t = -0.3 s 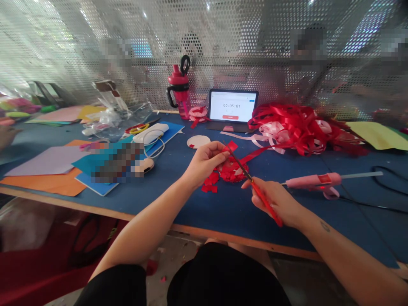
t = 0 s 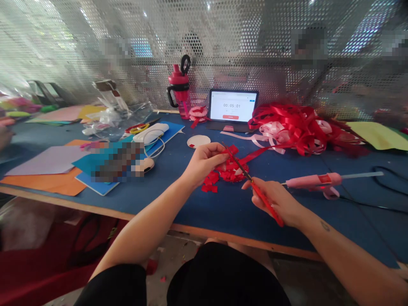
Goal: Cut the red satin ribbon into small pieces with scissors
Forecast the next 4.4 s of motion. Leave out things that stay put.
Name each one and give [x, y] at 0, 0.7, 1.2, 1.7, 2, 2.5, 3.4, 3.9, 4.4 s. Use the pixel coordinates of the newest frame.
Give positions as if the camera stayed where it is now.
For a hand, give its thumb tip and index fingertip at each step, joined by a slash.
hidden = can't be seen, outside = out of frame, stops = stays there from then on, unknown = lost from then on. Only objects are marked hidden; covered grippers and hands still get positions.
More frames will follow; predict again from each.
red satin ribbon strip: [230, 153] [231, 153] [227, 152] [225, 146] [229, 150] [229, 151] [227, 151] [225, 150] [223, 145]
left hand: [231, 156]/[227, 157] [234, 156]/[228, 159] [229, 152]/[228, 154] [230, 147]/[222, 150] [231, 148]/[225, 153] [232, 149]/[224, 155] [234, 152]/[225, 157] [225, 148]/[227, 150] [230, 147]/[223, 149]
right hand: [247, 198]/[250, 194] [248, 194]/[247, 197] [250, 191]/[246, 192] [248, 195]/[247, 190] [247, 196]/[245, 191] [247, 195]/[246, 192] [251, 192]/[252, 200] [251, 186]/[246, 190] [255, 191]/[246, 191]

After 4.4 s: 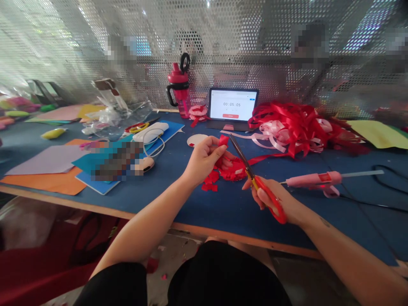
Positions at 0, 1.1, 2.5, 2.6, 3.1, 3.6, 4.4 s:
red satin ribbon strip: [223, 144] [231, 150] [229, 155] [229, 155] [225, 151] [224, 147] [222, 140]
left hand: [230, 146]/[223, 148] [233, 150]/[225, 157] [231, 154]/[227, 161] [231, 154]/[227, 161] [222, 152]/[229, 151] [227, 143]/[221, 147] [226, 143]/[220, 145]
right hand: [255, 190]/[246, 190] [248, 194]/[248, 193] [251, 192]/[250, 198] [252, 190]/[251, 200] [253, 187]/[246, 189] stops

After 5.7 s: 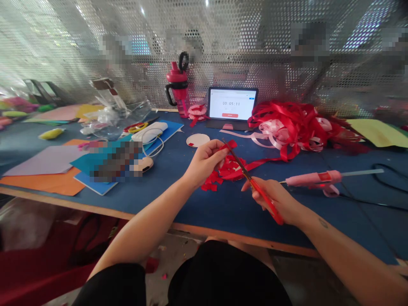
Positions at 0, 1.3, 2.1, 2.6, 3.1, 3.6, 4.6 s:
red satin ribbon strip: [229, 148] [222, 143] [217, 146] [219, 137] [228, 145] [229, 147] [226, 149]
left hand: [229, 149]/[225, 154] [219, 148]/[229, 143] [217, 143]/[226, 132] [223, 142]/[216, 143] [227, 146]/[224, 152] stops
right hand: [248, 191]/[245, 193] [251, 190]/[245, 185] [249, 191]/[246, 186] [248, 191]/[249, 188] [246, 195]/[245, 188] [248, 189]/[246, 189] [249, 187]/[246, 193]

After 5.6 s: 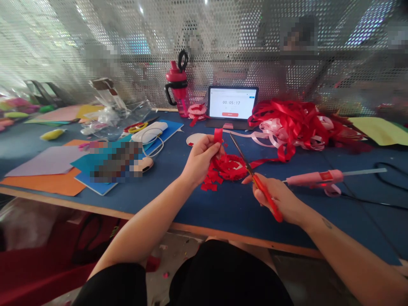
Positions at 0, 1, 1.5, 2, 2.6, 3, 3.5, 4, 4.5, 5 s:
red satin ribbon strip: [218, 139] [224, 142] [230, 148] [229, 149] [226, 149] [225, 147] [222, 143] [224, 140] [228, 147] [225, 148]
left hand: [222, 145]/[220, 144] [225, 145]/[220, 149] [229, 149]/[225, 153] [230, 151]/[225, 155] [228, 149]/[224, 154] [227, 143]/[222, 151] [219, 148]/[222, 145] [225, 143]/[221, 146] [228, 149]/[224, 151] [227, 150]/[223, 151]
right hand: [249, 190]/[246, 186] [246, 196]/[246, 189] [247, 192]/[244, 189] [247, 190]/[244, 191] [249, 189]/[247, 194] [250, 191]/[247, 189] [248, 191]/[248, 190] [250, 194]/[246, 190] [247, 192]/[245, 190] [250, 191]/[247, 196]

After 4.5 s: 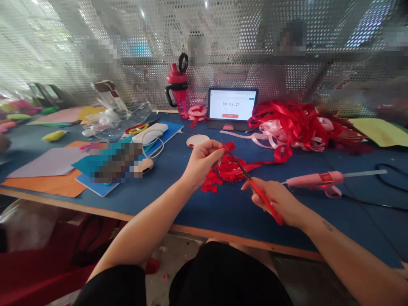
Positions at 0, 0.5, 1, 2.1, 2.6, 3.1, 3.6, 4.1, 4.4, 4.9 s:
red satin ribbon strip: [228, 149] [225, 150] [221, 146] [225, 142] [227, 148] [227, 149] [224, 149] [220, 147] [220, 143] [222, 142]
left hand: [228, 151]/[224, 152] [227, 151]/[223, 152] [219, 149]/[223, 148] [224, 145]/[222, 149] [226, 148]/[223, 152] [227, 149]/[223, 153] [226, 148]/[222, 152] [217, 153]/[223, 148] [223, 145]/[221, 145] [224, 142]/[220, 147]
right hand: [247, 194]/[245, 192] [251, 192]/[247, 197] [250, 187]/[245, 189] [249, 195]/[247, 191] [247, 197]/[248, 192] [248, 195]/[246, 195] [249, 190]/[247, 194] [249, 197]/[244, 187] [244, 204]/[245, 187] [247, 197]/[249, 188]

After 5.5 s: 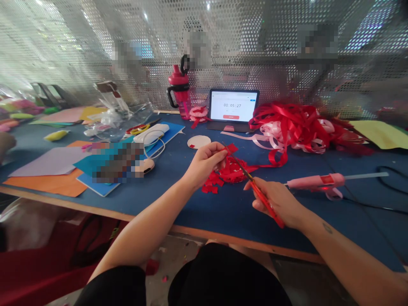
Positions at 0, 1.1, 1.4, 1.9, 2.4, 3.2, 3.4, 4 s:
red satin ribbon strip: [229, 150] [224, 148] [223, 145] [224, 146] [227, 150] [230, 151] [230, 151] [227, 153]
left hand: [230, 152]/[226, 156] [223, 145]/[226, 148] [221, 149]/[224, 148] [228, 148]/[221, 151] [232, 154]/[225, 155] [231, 152]/[225, 156] [231, 153]/[225, 157] [226, 155]/[228, 154]
right hand: [247, 198]/[249, 192] [250, 191]/[248, 189] [249, 191]/[248, 189] [251, 197]/[247, 190] [249, 197]/[248, 192] [249, 195]/[249, 195] [250, 194]/[249, 198] [250, 189]/[250, 192]

